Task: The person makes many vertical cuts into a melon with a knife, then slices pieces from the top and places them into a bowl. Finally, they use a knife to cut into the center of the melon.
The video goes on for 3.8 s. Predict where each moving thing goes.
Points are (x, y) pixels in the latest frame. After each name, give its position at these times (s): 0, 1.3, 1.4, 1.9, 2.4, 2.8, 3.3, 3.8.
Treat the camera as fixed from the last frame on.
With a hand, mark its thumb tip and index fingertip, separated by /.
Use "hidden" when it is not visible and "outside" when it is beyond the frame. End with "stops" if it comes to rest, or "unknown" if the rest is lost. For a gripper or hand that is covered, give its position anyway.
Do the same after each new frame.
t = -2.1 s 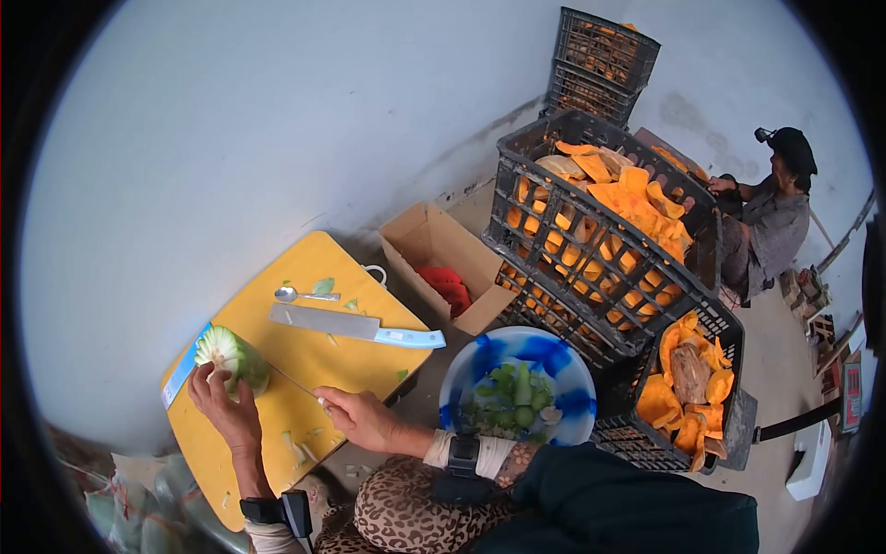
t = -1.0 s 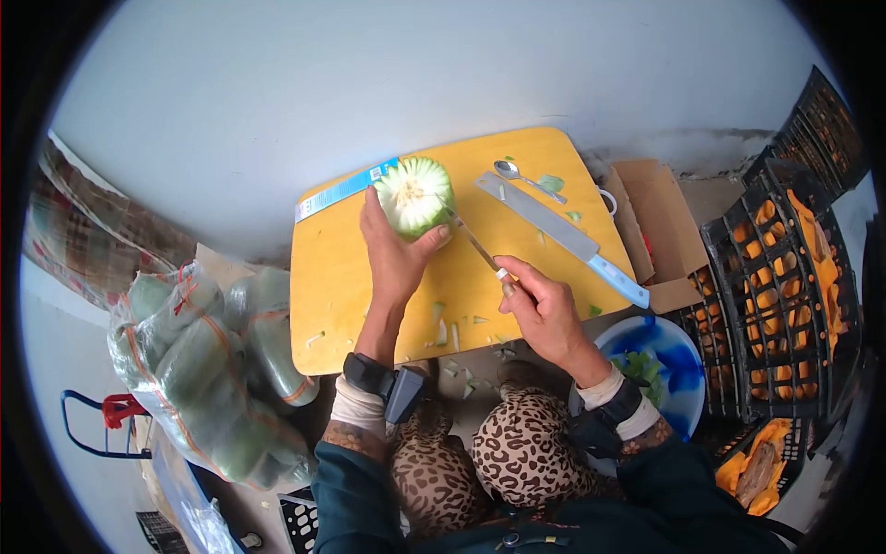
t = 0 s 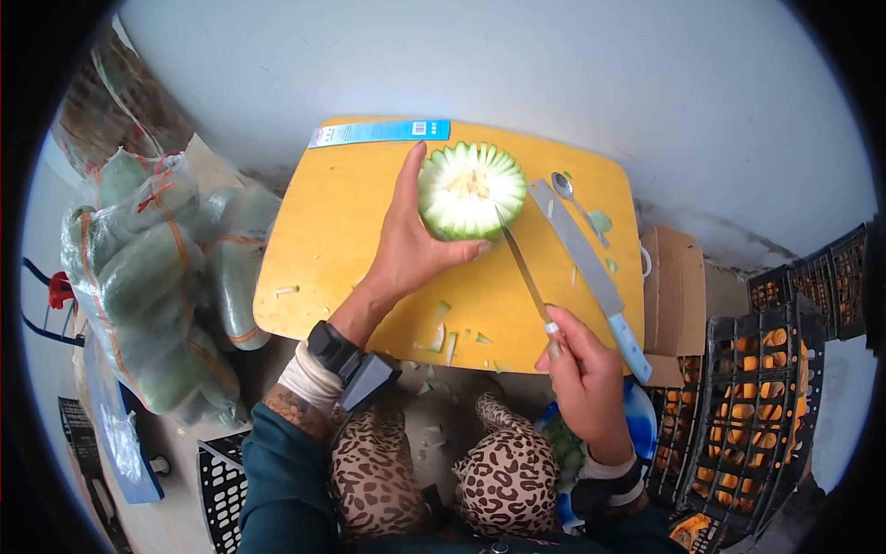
carved green melon piece: (471, 193) (489, 252) stops
small pointed knife with white collar: (536, 298) (525, 340) (527, 340) (535, 364) (532, 360) (545, 371) (540, 371) (532, 361)
left hand: (485, 248)/(418, 148) (493, 309)/(444, 202) (493, 309)/(447, 203) (497, 311)/(451, 209) (494, 302)/(453, 215) (502, 315)/(447, 204) (502, 310)/(457, 208) (499, 306)/(447, 202)
right hand: (553, 350)/(548, 312) (539, 392)/(536, 351) (544, 391)/(539, 355) (550, 419)/(548, 380) (549, 411)/(543, 370) (564, 426)/(561, 387) (557, 427)/(553, 390) (547, 415)/(545, 374)

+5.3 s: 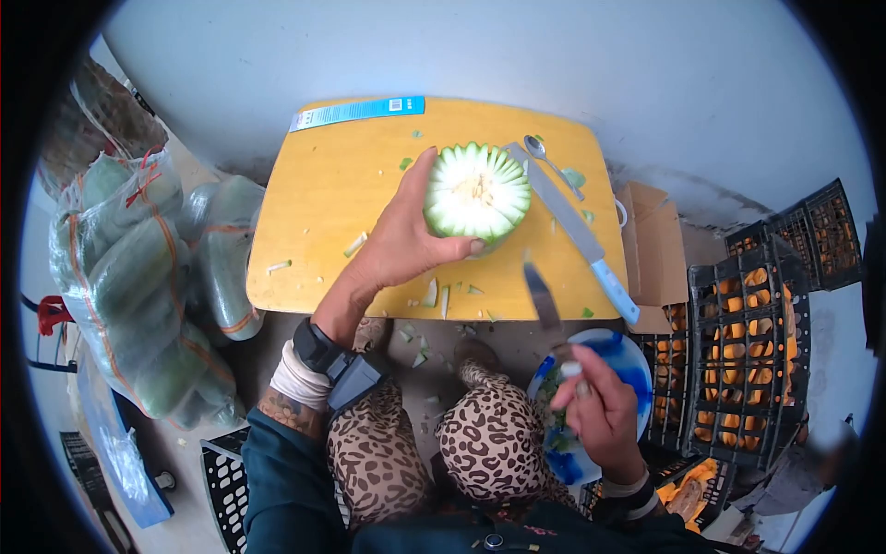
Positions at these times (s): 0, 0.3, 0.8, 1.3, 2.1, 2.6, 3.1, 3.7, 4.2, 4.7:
small pointed knife with white collar: (551, 324) (554, 298) (543, 295) (537, 297) (533, 296) (527, 290) (526, 290) (525, 272) (534, 297) (536, 298)
left hand: (473, 244)/(431, 151) (483, 250)/(465, 167) (479, 238)/(479, 222) (444, 203)/(439, 180) (398, 222)/(364, 132) (476, 234)/(419, 156) (478, 235)/(425, 160) unknown
right hand: (575, 387)/(566, 348) (569, 358)/(569, 321) (558, 351)/(560, 311) (554, 352)/(556, 313) (550, 354)/(553, 315) (545, 361)/(548, 313) (538, 368)/(543, 316) (538, 332)/(543, 287) (549, 361)/(555, 317) (552, 352)/(555, 312)

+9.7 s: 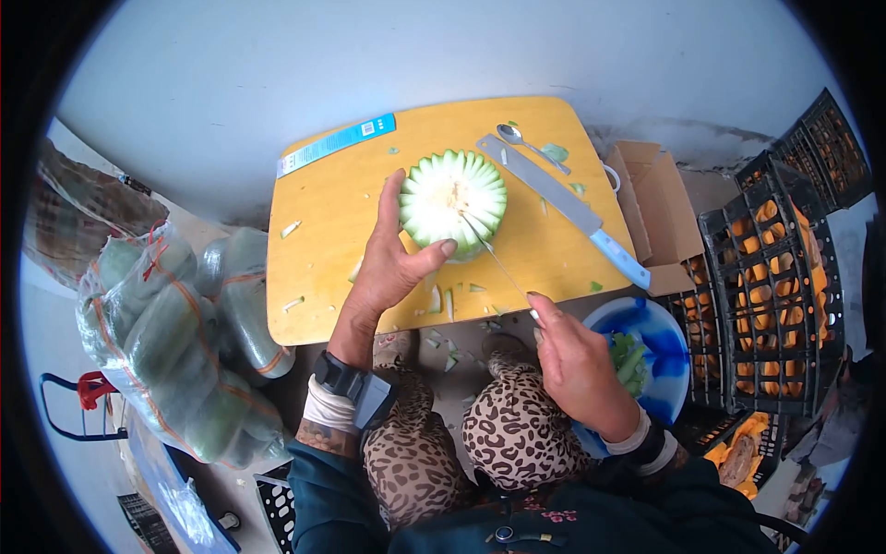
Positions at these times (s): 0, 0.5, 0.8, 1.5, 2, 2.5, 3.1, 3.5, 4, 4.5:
carved green melon piece: (453, 204) (449, 202) (449, 202) (449, 202) (449, 203) (448, 202) (448, 199) (449, 203) (456, 219) (420, 236)
small pointed knife with white collar: (514, 284) (526, 292) (526, 286) (521, 282) (509, 273) (539, 287) (558, 281) (547, 181) (526, 128) (525, 120)
right hand: (542, 337)/(536, 295) (556, 349)/(548, 306) (553, 341)/(546, 300) (549, 335)/(540, 295) (532, 324)/(526, 280) (571, 335)/(556, 296) (580, 331)/(577, 294) (532, 228)/(535, 215) (506, 217)/(504, 179) (473, 222)/(482, 165)

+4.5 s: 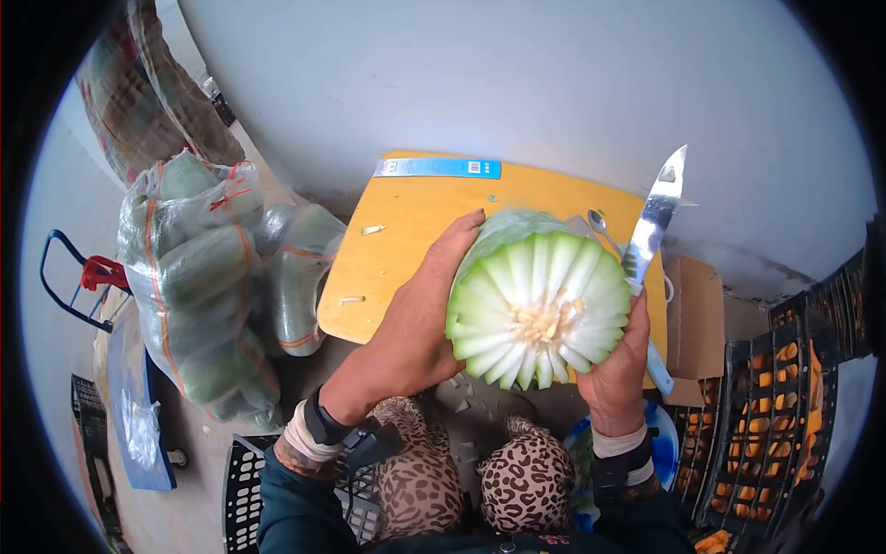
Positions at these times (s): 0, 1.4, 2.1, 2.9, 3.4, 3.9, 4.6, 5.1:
carved green melon piece: (539, 299) (493, 285) (496, 286) (492, 287) (490, 285) stops
small pointed knife with white collar: (648, 238) (571, 241) (594, 325) (565, 308) (555, 285) (591, 352) (553, 378) (532, 410)
left hand: (490, 333)/(482, 220) (437, 298)/(435, 280) (464, 276)/(468, 237) (476, 338)/(457, 248) (445, 308)/(446, 275) (439, 292)/(435, 298) (458, 370)/(467, 340) (442, 400)/(445, 389)
right hand: (582, 303)/(601, 259) (545, 285)/(546, 264) (591, 374)/(591, 351) (558, 344)/(552, 332) (553, 326)/(548, 308) (592, 398)/(591, 375) (563, 408)/(564, 394) (553, 430)/(548, 417)

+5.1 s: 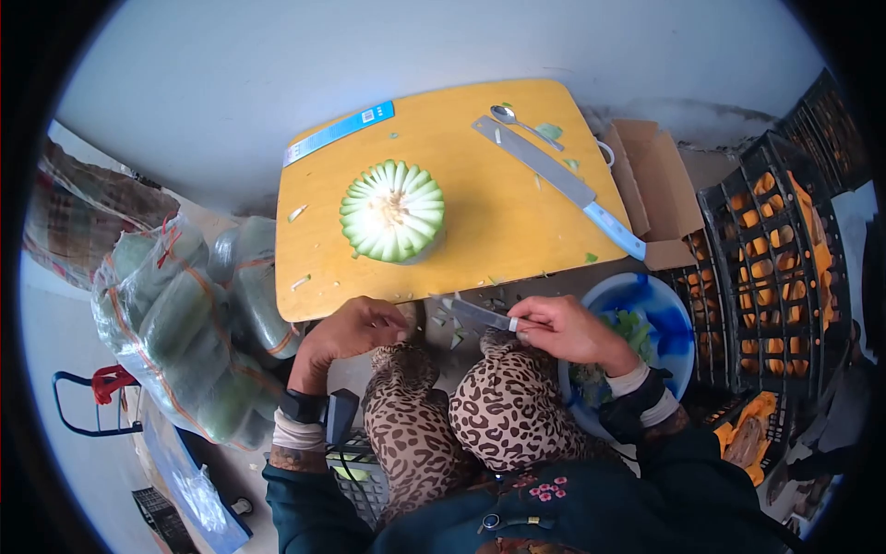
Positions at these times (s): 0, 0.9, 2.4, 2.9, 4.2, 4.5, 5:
small pointed knife with white collar: (491, 319) (512, 339) (424, 332) (426, 345) (551, 358) (665, 412) (594, 456)
left hand: (402, 340)/(404, 329) (469, 346)/(470, 337) (471, 447)/(469, 409) (475, 465)/(469, 434) (428, 449)/(424, 414) (419, 480)/(419, 457) (448, 507)/(449, 500)
right hand: (521, 332)/(512, 320) (562, 358)/(547, 336) (463, 364)/(466, 349) (459, 370)/(475, 354) (552, 406)/(571, 368) (660, 418)/(673, 412) (589, 450)/(616, 452)

